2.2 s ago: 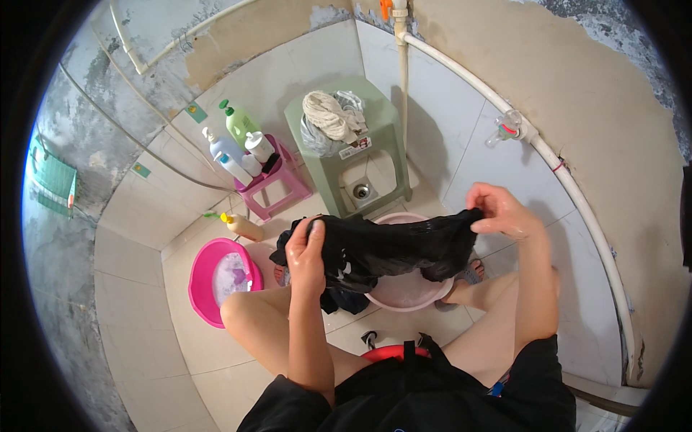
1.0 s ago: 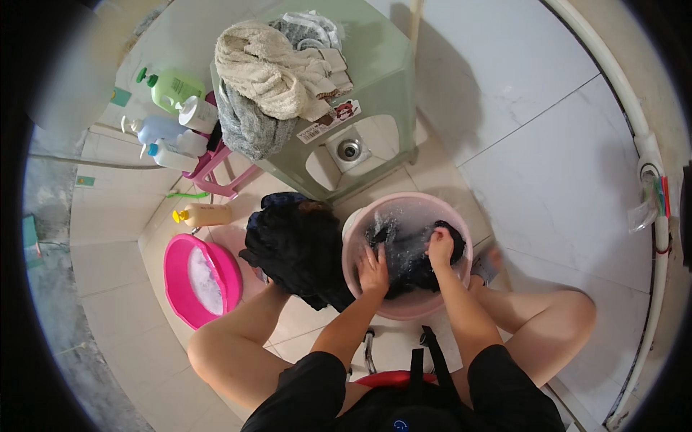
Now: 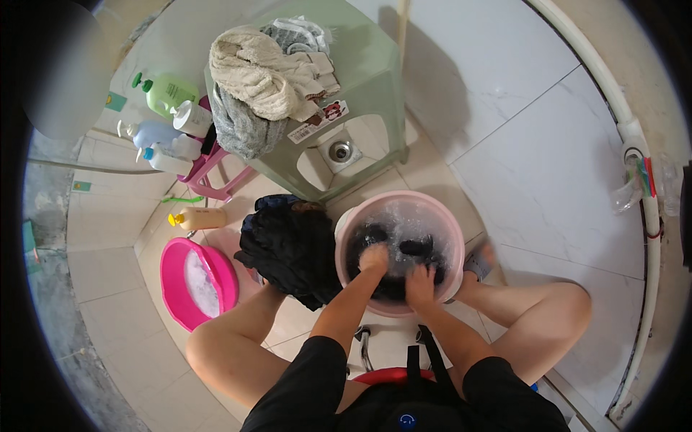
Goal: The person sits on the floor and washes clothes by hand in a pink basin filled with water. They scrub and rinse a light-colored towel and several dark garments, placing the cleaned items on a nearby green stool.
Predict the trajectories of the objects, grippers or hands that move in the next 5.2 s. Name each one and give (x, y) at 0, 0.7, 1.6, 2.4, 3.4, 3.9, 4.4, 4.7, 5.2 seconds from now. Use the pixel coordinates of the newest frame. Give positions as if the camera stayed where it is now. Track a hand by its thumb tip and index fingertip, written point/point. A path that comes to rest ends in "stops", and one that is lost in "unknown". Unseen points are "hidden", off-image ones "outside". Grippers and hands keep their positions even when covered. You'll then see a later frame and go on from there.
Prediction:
black garment: (397, 265) (397, 257) (401, 266) (396, 280) (390, 259) (395, 284) (398, 264) (379, 292) (391, 252)
left hand: (382, 253)/(382, 249) (363, 239)/(364, 226) (381, 232)/(394, 235) (383, 262)/(376, 255) (366, 243)/(345, 237) (381, 257)/(375, 248) (385, 244)/(389, 244) (353, 353)/(361, 324) (345, 257)/(332, 245)
right hand: (412, 280)/(412, 272) (417, 229)/(426, 222) (379, 248)/(387, 246) (404, 258)/(406, 247) (419, 235)/(425, 223) (396, 260)/(397, 256) (412, 241)/(403, 242) (406, 244)/(388, 257) (444, 238)/(448, 236)

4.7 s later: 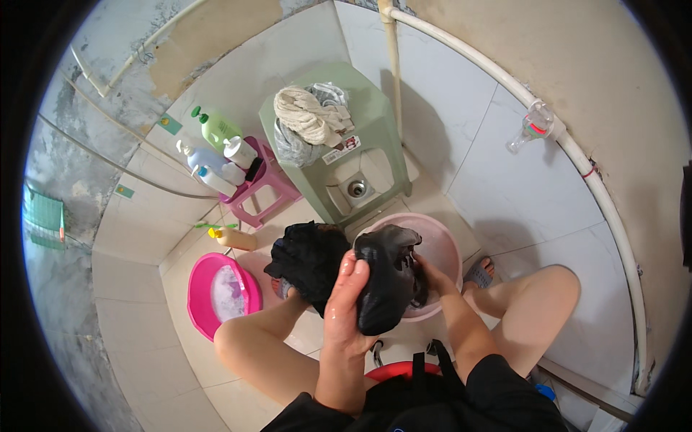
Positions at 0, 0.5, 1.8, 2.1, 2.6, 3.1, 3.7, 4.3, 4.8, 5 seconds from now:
black garment: (386, 276) (398, 263) (416, 275) (416, 292) (407, 267) (404, 272) (401, 286) (404, 276) (398, 275) (397, 281)
left hand: (361, 263)/(367, 247) (360, 262)/(350, 255) (413, 275)/(407, 271) (403, 277)/(398, 273) (385, 262)/(396, 264) (398, 274)/(395, 260) (380, 277)/(379, 271) (346, 268)/(334, 264) (364, 276)/(355, 268) (352, 293)/(349, 284)
right hand: (411, 256)/(397, 269) (444, 252)/(448, 251) (429, 261)/(432, 250) (426, 270)/(433, 263) (375, 273)/(384, 279) (412, 274)/(413, 261) (421, 282)/(424, 270) (453, 241)/(460, 231) (441, 275)/(441, 265) (446, 263)/(443, 258)

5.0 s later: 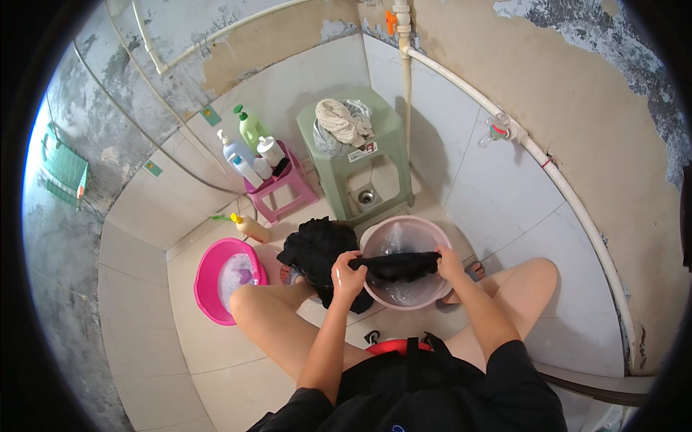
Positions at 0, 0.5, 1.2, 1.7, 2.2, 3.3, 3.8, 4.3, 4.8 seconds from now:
black garment: (398, 266) (390, 252) (406, 262) (405, 276) (407, 282) (406, 274) (403, 279) (404, 279) (402, 270)
left hand: (360, 267)/(359, 258) (340, 232)/(336, 226) (408, 272)/(410, 256) (402, 285)/(403, 272) (409, 291)/(411, 282) (374, 262)/(386, 259) (398, 271)/(389, 263) (384, 262)/(390, 262) (396, 263)/(386, 243)
right hand: (440, 258)/(438, 253) (446, 222)/(445, 215) (398, 298)/(398, 293) (417, 257)/(418, 247) (428, 269)/(434, 268) (371, 255)/(381, 264) (406, 268)/(412, 259) (376, 255)/(379, 263) (415, 265)/(425, 256)

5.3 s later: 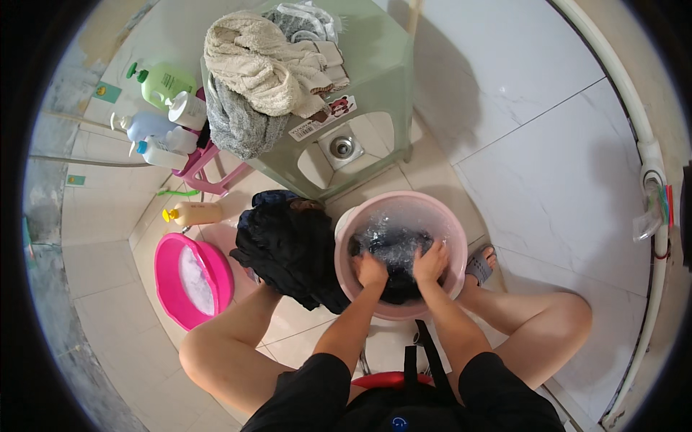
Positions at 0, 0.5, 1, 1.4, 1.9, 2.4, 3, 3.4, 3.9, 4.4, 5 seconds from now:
black garment: (398, 265) (406, 267) (399, 277) (410, 262) (402, 277) (404, 255) (403, 259) (423, 312) (404, 324) (384, 276) (447, 263)
left hand: (375, 261)/(368, 255) (395, 260)/(402, 253) (375, 257)/(376, 254) (380, 287)/(380, 282) (382, 253)/(378, 248) (385, 230)/(386, 226) (378, 252)/(370, 239) (350, 304)/(338, 256) (406, 297)/(403, 275) (362, 272)/(364, 267) (378, 247)/(390, 244)
right hand: (419, 249)/(436, 240) (393, 287)/(395, 281) (412, 262)/(416, 257) (450, 214)/(451, 218) (415, 250)/(418, 243) (421, 232)/(423, 225) (427, 236)/(425, 232) (537, 250)/(539, 238) (415, 332)/(424, 286) (400, 284)/(403, 283) (524, 288)/(522, 276)

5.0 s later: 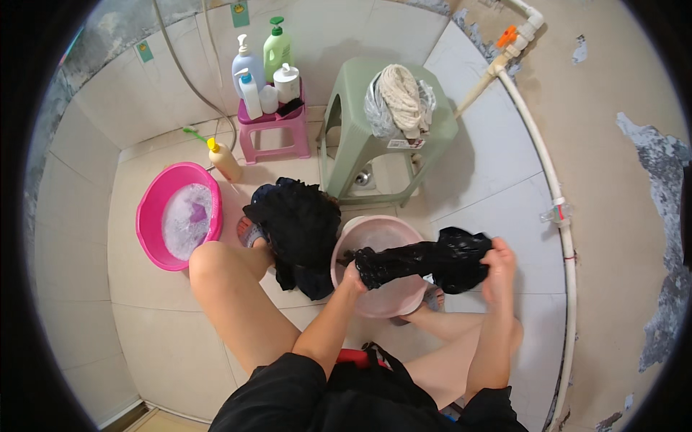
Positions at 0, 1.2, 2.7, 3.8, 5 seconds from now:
black garment: (427, 260) (362, 264) (388, 288) (409, 271) (398, 293)
left hand: (365, 253)/(376, 252) (357, 253)/(371, 254) (368, 256)/(389, 264) (385, 254)/(410, 258) (407, 335)/(422, 330)
right hand: (484, 258)/(484, 248) (355, 279)/(361, 266) (396, 307)/(391, 288) (424, 266)/(430, 249) (391, 284)/(387, 279)

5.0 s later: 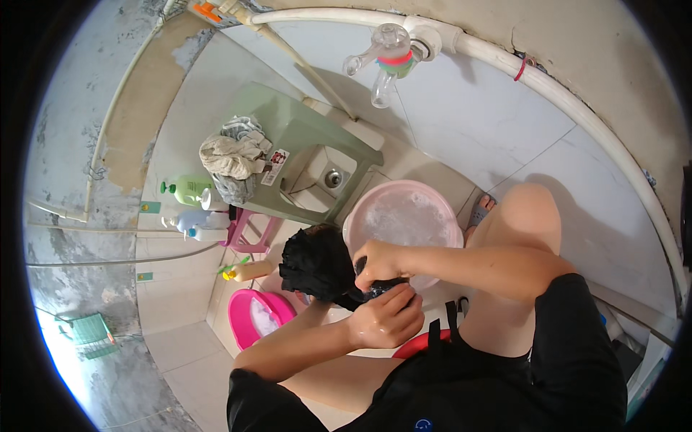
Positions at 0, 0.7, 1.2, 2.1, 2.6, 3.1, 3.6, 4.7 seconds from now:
black garment: (378, 286) (359, 256) (357, 240) (231, 124) (246, 134) stops
black garment: (317, 262) (317, 262) (317, 262) (317, 262) (321, 271) (342, 240) (394, 243) (419, 255)
left hand: (406, 324)/(415, 313) (336, 253)/(341, 248) (334, 243)/(337, 235) (336, 262)/(331, 247) (266, 274)/(266, 276) (290, 275)/(275, 255) (351, 266)/(345, 251) (397, 240)/(394, 236)
right hand: (361, 286)/(362, 281) (353, 254)/(356, 227) (356, 229)/(373, 224) (239, 128)/(237, 94) (338, 285)/(319, 267) (328, 239)/(329, 234) (416, 214)/(413, 208) (400, 222)/(410, 218)

